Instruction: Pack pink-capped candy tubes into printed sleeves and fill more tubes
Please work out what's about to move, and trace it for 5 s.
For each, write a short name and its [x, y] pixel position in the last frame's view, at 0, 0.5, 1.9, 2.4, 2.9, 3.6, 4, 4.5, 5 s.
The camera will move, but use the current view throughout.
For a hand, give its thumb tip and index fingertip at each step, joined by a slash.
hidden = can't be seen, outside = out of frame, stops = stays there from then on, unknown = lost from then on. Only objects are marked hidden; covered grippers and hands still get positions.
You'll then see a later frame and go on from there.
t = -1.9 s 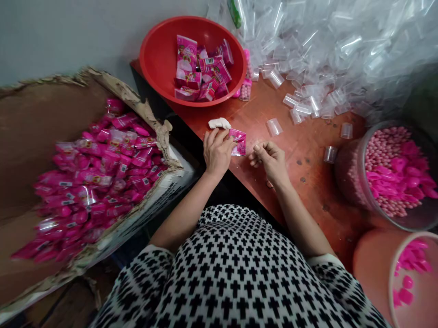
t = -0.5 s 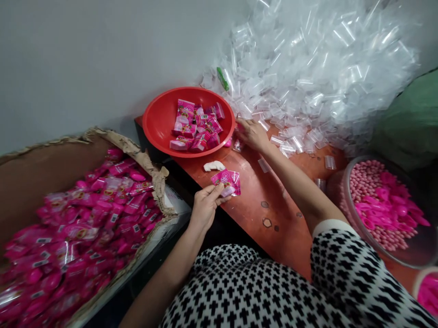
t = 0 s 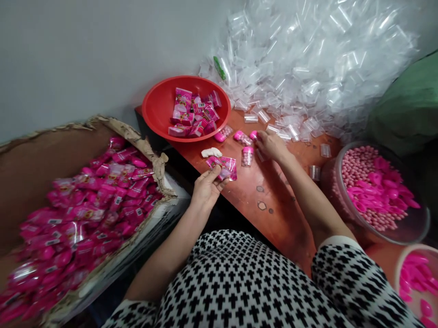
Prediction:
pink-capped candy tube: [257, 138] [236, 176] [231, 178] [228, 178] hidden hidden hidden hidden hidden
left hand: [222, 163]/[219, 169] [209, 161]/[212, 163] [235, 174]/[230, 183] [234, 177]/[229, 184] [185, 167]/[191, 157] [226, 165]/[226, 160] [214, 151]/[212, 143] [224, 165]/[225, 162] [229, 173]/[227, 177]
right hand: [258, 140]/[256, 137] [236, 178]/[237, 180] [228, 180]/[231, 184] [232, 183]/[237, 179] [240, 166]/[244, 171] [239, 169]/[242, 174] [240, 173]/[243, 178] [234, 165]/[238, 166] [224, 173]/[229, 161]

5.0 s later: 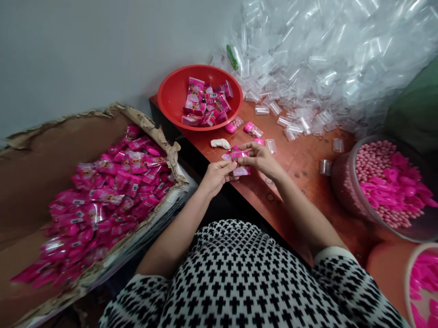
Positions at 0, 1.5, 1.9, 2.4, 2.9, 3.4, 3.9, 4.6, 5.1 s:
pink-capped candy tube: [234, 125] [237, 168] [238, 165] [239, 166] [234, 165] hidden hidden hidden hidden
pink printed sleeve: [235, 158] [227, 156] [227, 151] [234, 152] [228, 157] hidden hidden hidden hidden
left hand: [241, 162]/[238, 166] [225, 148]/[225, 156] [238, 152]/[235, 162] [247, 162]/[240, 173] [242, 164]/[237, 173] [232, 160]/[233, 154] [237, 157]/[240, 156] [227, 158]/[223, 163] [240, 163]/[238, 167]
right hand: [235, 162]/[240, 151] [240, 168]/[238, 171] [242, 167]/[239, 171] [244, 165]/[240, 171] [239, 167]/[245, 165] [247, 161]/[249, 165] [244, 154]/[250, 149] [238, 157]/[245, 149] [235, 159]/[237, 153]

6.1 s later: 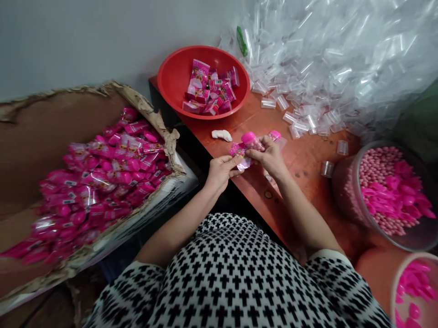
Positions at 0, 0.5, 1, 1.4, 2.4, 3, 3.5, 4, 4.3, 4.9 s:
pink-capped candy tube: [252, 142] [258, 142] [250, 141] [242, 167] [245, 164] [243, 163] [240, 163] [155, 146] hidden hidden
pink printed sleeve: [237, 152] [235, 152] [222, 157] [227, 152] [237, 146] [233, 143] [237, 150] [148, 137] hidden hidden
left hand: [247, 154]/[241, 160] [241, 151]/[234, 157] [222, 153]/[215, 161] [224, 144]/[221, 150] [249, 157]/[244, 162] [246, 151]/[236, 158] [246, 160]/[241, 168] [149, 142]/[183, 141] [242, 156]/[236, 145] [249, 159]/[242, 145]
right hand: [244, 150]/[254, 147] [251, 149]/[257, 151] [243, 148]/[248, 151] [237, 174]/[241, 179] [239, 170]/[242, 175] [240, 167]/[243, 170] [241, 169]/[241, 170] [247, 161]/[248, 159] [257, 156]/[257, 160] [249, 149]/[254, 145]

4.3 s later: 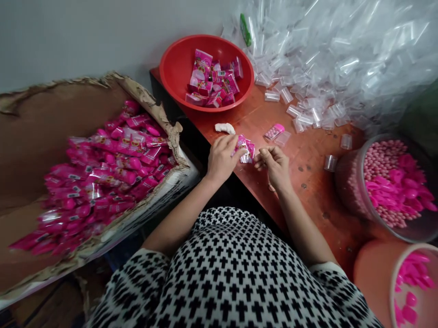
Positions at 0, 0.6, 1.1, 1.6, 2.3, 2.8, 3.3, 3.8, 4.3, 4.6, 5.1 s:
pink-capped candy tube: [274, 132] [274, 132] [276, 130] [258, 135] [248, 157] [248, 155] [248, 155] [249, 158] [239, 164] [185, 154] hidden
pink printed sleeve: [244, 149] [249, 144] [242, 148] [231, 144] [239, 141] [239, 137] [245, 139] [245, 140] [234, 157] [174, 145] hidden
left hand: [246, 150]/[240, 139] [252, 153]/[246, 139] [248, 149]/[240, 155] [227, 134]/[224, 140] [239, 134]/[237, 142] [249, 140]/[243, 149] [255, 146]/[248, 155] [255, 149]/[249, 157] [245, 170]/[242, 173] [177, 150]/[195, 154] [220, 156]/[221, 154]
right hand: [262, 149]/[261, 154] [254, 142]/[258, 138] [269, 128]/[279, 133] [255, 137]/[260, 139] [246, 160]/[250, 157] [245, 162]/[253, 156] [247, 159]/[254, 156] [248, 161]/[252, 161] [243, 174]/[244, 173] [241, 157]/[242, 157] [238, 151]/[241, 145]

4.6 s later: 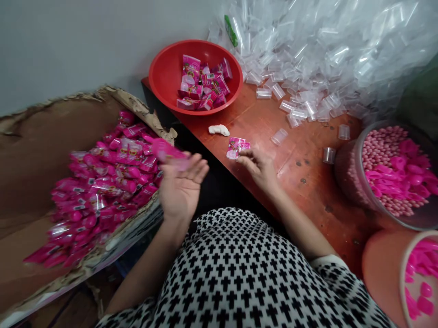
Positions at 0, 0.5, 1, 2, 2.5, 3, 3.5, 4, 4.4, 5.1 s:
clear bowl of pink candies and caps: [390, 174] [390, 174] [390, 174] [404, 177] [399, 173] [363, 158] [355, 158] stops
clear uncapped tube: [279, 137] [279, 137] [279, 137] [279, 137] [279, 137] [279, 137] [267, 140] [297, 143] [342, 142] [322, 156]
clear uncapped tube: [329, 155] [329, 155] [329, 155] [329, 155] [329, 155] [329, 155] [329, 155] [329, 155] [329, 155] [275, 140]
left hand: [169, 155]/[189, 157] [214, 157]/[216, 155] [219, 130]/[222, 127] [236, 114]/[235, 110] [259, 140]/[259, 137] [282, 151]/[283, 148] [289, 157]/[293, 140] [297, 154]/[293, 126] [311, 162]/[317, 152] [276, 144]/[276, 136]
right hand: [236, 156]/[237, 157] [234, 151]/[236, 144] [241, 145]/[243, 138] [348, 154]/[362, 151] [348, 154]/[348, 157] [313, 155]/[308, 159] [304, 165]/[307, 159] [311, 144]/[298, 138] [351, 148]/[345, 146] [321, 161]/[321, 149]

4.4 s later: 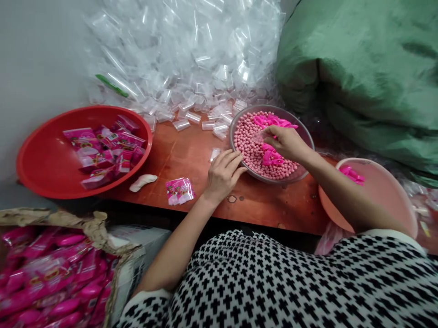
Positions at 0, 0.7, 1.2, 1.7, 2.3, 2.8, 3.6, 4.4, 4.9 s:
clear uncapped tube: [260, 137] [256, 151] [260, 140] [261, 153] [255, 142] [251, 138] [259, 135] hidden hidden
clear uncapped tube: [216, 155] [219, 154] [239, 142] [255, 147] [253, 134] [247, 127] [254, 127] hidden hidden
clear uncapped tube: hidden hidden hidden hidden [203, 121] [236, 123] [251, 123] hidden hidden
left hand: [246, 167]/[245, 156] [218, 160]/[214, 154] [238, 139]/[236, 137] [262, 145]/[256, 144] [211, 130]/[214, 126] [237, 132]/[234, 124] [223, 127]/[217, 119] [240, 154]/[246, 140] [238, 155]/[239, 132]
right hand: [266, 140]/[263, 139] [257, 157]/[253, 146] [258, 149]/[248, 129] [255, 162]/[247, 140] [248, 151]/[248, 136] [244, 149]/[247, 132] [246, 142]/[247, 125] [268, 159]/[264, 145] unknown

